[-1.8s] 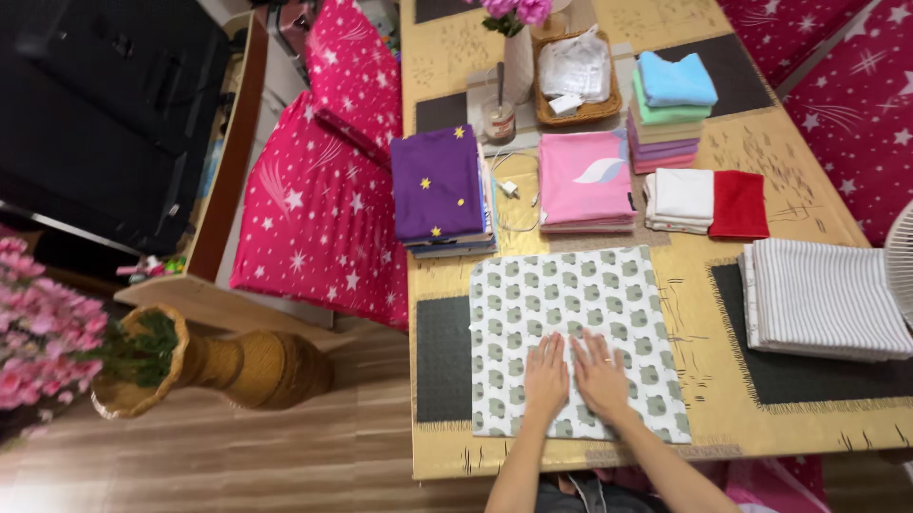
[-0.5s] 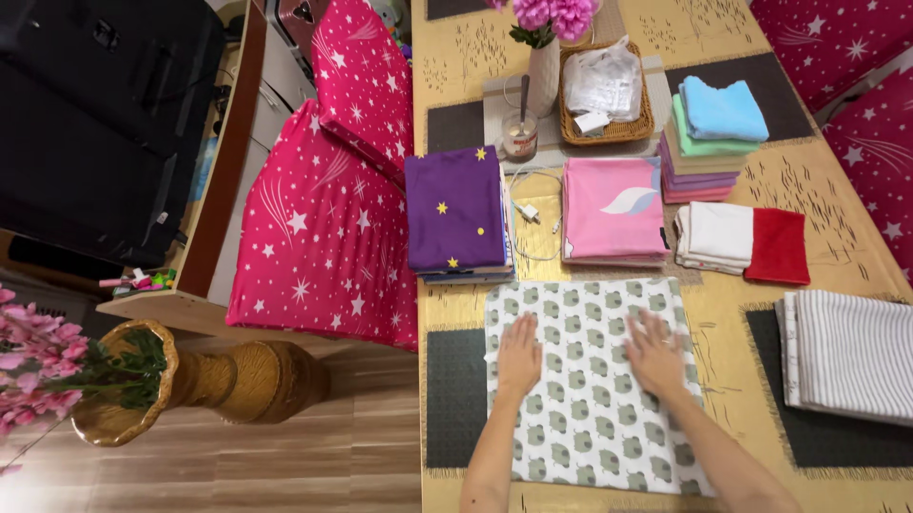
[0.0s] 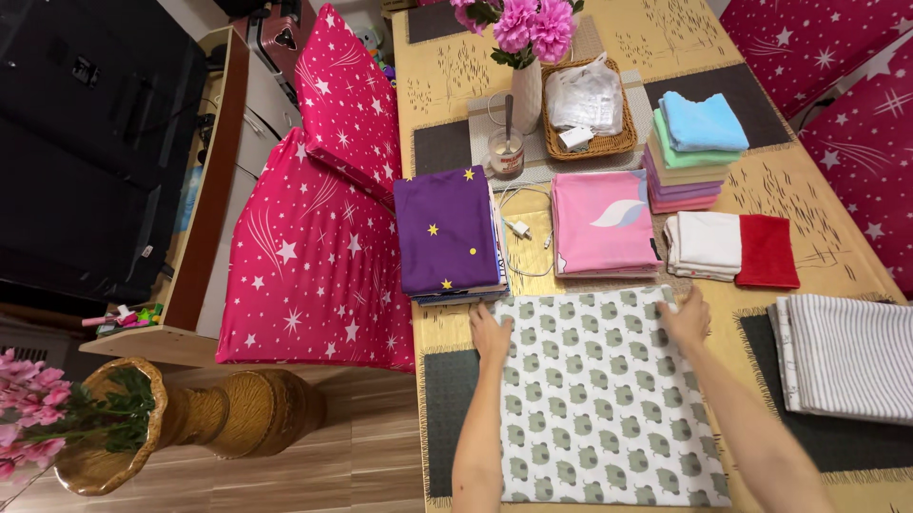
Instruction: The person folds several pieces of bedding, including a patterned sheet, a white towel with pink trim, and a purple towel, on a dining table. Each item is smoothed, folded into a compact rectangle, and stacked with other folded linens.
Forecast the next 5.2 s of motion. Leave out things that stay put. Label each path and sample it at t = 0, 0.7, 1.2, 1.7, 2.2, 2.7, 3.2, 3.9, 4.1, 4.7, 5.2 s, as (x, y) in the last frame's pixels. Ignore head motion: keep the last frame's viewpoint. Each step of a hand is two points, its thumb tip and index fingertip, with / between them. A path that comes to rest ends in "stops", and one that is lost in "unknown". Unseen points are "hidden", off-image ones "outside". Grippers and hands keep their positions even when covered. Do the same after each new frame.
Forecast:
white sheet with gray-green pattern: (605, 396) (605, 432) (611, 470) (599, 465) (596, 463) (592, 471) (602, 468) (597, 469) stops
left hand: (511, 321)/(483, 305) (488, 390)/(492, 374) (493, 506)/(503, 491) (501, 486)/(491, 479) (502, 496)/(492, 488) (516, 489)/(499, 484) (593, 482)/(585, 445) (594, 484)/(585, 448) (592, 458)/(592, 432) (539, 437)/(538, 408) (491, 420)/(476, 422)
right hand: (654, 301)/(682, 283) (726, 366)/(723, 358) (754, 485)/(738, 479) (716, 494)/(708, 493) (715, 500)/(718, 494) outside/(735, 485) (627, 483)/(629, 445) (654, 446)/(675, 409) (666, 446)/(688, 410) (658, 448)/(678, 410) (659, 448)/(680, 411)

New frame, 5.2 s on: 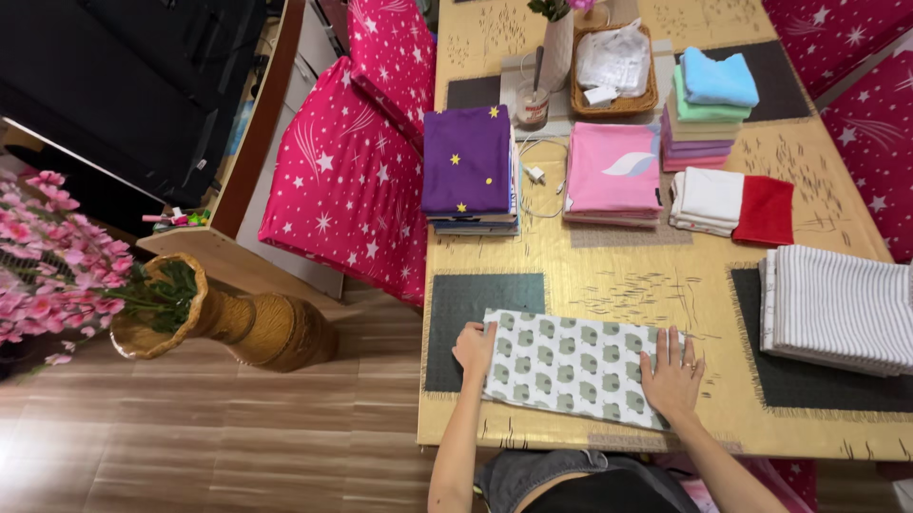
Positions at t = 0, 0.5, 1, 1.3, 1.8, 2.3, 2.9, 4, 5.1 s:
white sheet with gray-green pattern: (579, 368) (583, 371) (590, 377) (584, 373) (589, 370) (575, 367) (544, 355) (544, 357) (553, 362)
left hand: (495, 327)/(482, 331) (492, 329)/(487, 315) (584, 363)/(581, 334) (590, 369)/(580, 339) (586, 370)/(581, 342) (580, 363)/(574, 339) (495, 322)/(527, 331) (509, 366)/(493, 328) (510, 379)/(510, 359)
right hand: (640, 352)/(663, 324) (642, 356)/(664, 326) (640, 353)/(656, 324) (606, 372)/(608, 345) (662, 374)/(702, 354) (649, 358)/(655, 347) (508, 353)/(520, 330) (587, 408)/(595, 385) (558, 329)/(573, 308)

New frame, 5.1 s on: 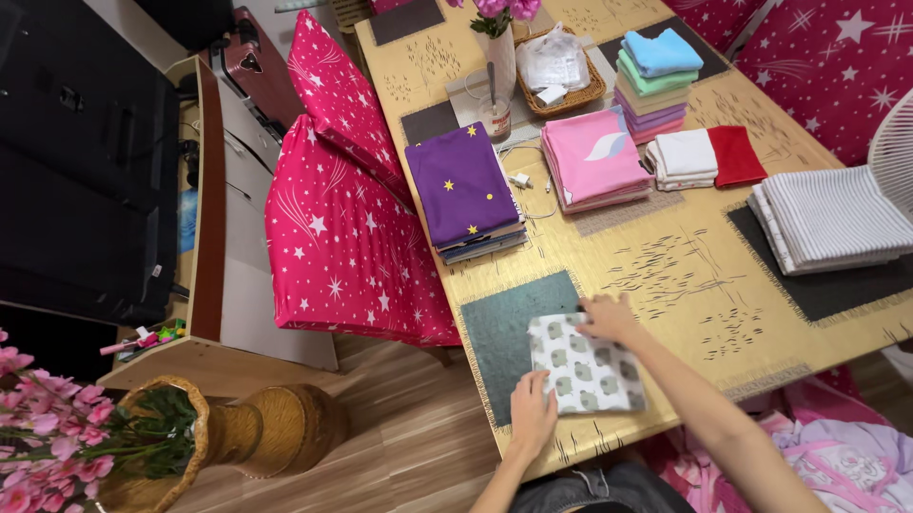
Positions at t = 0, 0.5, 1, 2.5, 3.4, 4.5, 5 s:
white sheet with gray-green pattern: (586, 363) (641, 391) (828, 265) (830, 257) (804, 138) (760, 94) (760, 94)
stack of folded striped linens: (830, 219) (830, 219) (830, 219) (779, 293) (786, 190) (740, 134) (740, 134)
left hand: (553, 393)/(547, 372) (600, 377)/(569, 361) (743, 276)/(740, 268) (805, 218)/(775, 201) (748, 151)/(733, 168) (733, 137)/(694, 141) (764, 185)/(733, 160)
right hand: (578, 330)/(584, 306) (672, 369)/(669, 360) (876, 303)/(888, 290) (827, 282)/(827, 306) (861, 134)/(857, 142) (794, 135)/(806, 129) (789, 197)/(818, 181)

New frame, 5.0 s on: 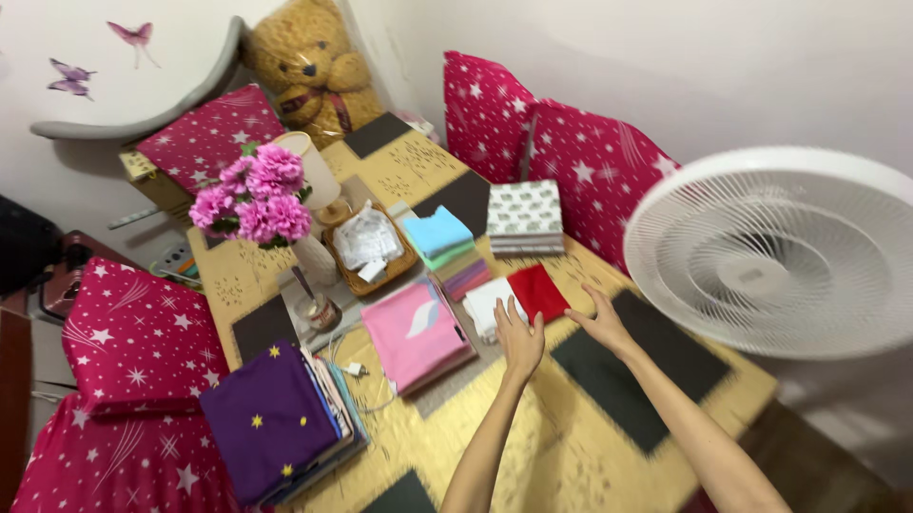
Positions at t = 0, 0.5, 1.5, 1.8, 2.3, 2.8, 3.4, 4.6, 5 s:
white towel with pink trim: hidden outside outside outside outside outside outside (418, 485) (481, 492)
left hand: (541, 314)/(509, 296) outside/(642, 468) outside outside outside outside outside outside outside
right hand: (568, 313)/(585, 285) outside/(696, 499) outside outside outside outside outside unknown

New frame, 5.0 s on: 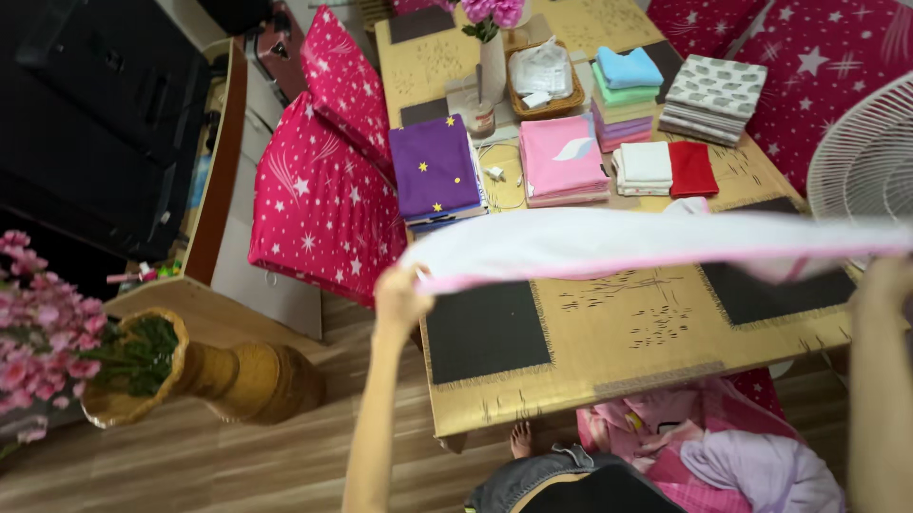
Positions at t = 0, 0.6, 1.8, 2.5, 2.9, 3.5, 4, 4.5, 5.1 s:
white towel with pink trim: (628, 242) (588, 304) (594, 305) (572, 297) (537, 306) (509, 314) (556, 329) (529, 330) (520, 330)
left hand: (426, 285)/(425, 272) (416, 370)/(412, 363) (540, 318)/(545, 311) (573, 326)/(566, 321) (466, 373)/(459, 367) (436, 390)/(432, 382) (433, 362)/(435, 350) (391, 339)/(397, 337) (395, 351)/(394, 348)
right hand: (888, 247)/(886, 233) (788, 348)/(778, 343) (674, 322)/(704, 305) (581, 354)/(577, 346) (625, 297)/(654, 283) (542, 259)/(550, 256) (623, 332)/(637, 345) (594, 251)/(597, 229) (541, 248)/(537, 238)

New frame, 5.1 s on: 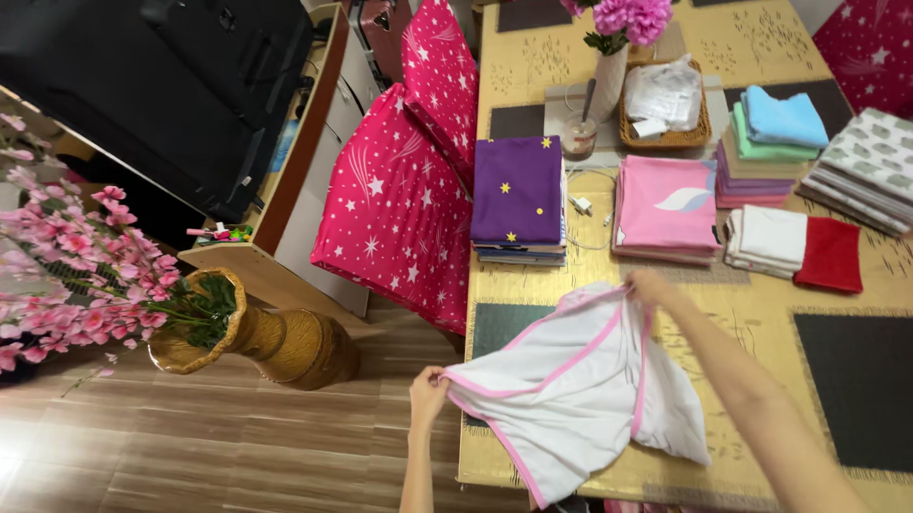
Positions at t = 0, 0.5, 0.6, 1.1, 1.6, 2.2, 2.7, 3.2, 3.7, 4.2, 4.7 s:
white towel with pink trim: (585, 388) (641, 259) (704, 221) (632, 399) (623, 396) (635, 388) (625, 387) (623, 388) (644, 376) (644, 377) (634, 355)
left hand: (445, 377)/(443, 372) (453, 263)/(457, 251) (454, 262)/(457, 251) (483, 437)/(492, 428) (501, 368)/(500, 354) (552, 300)/(525, 286) (535, 298)/(524, 292) (533, 301)/(529, 297) (534, 296)/(532, 294) (542, 301)/(539, 297) (525, 291)/(520, 286)
right hand: (626, 298)/(623, 285) (871, 226)/(887, 217) outside (799, 473)/(796, 463) (770, 375)/(772, 366) (681, 281)/(696, 271) (678, 320)/(676, 312) (659, 333)/(673, 339) (749, 275)/(734, 280) (672, 308)/(653, 305) (686, 302)/(700, 291)

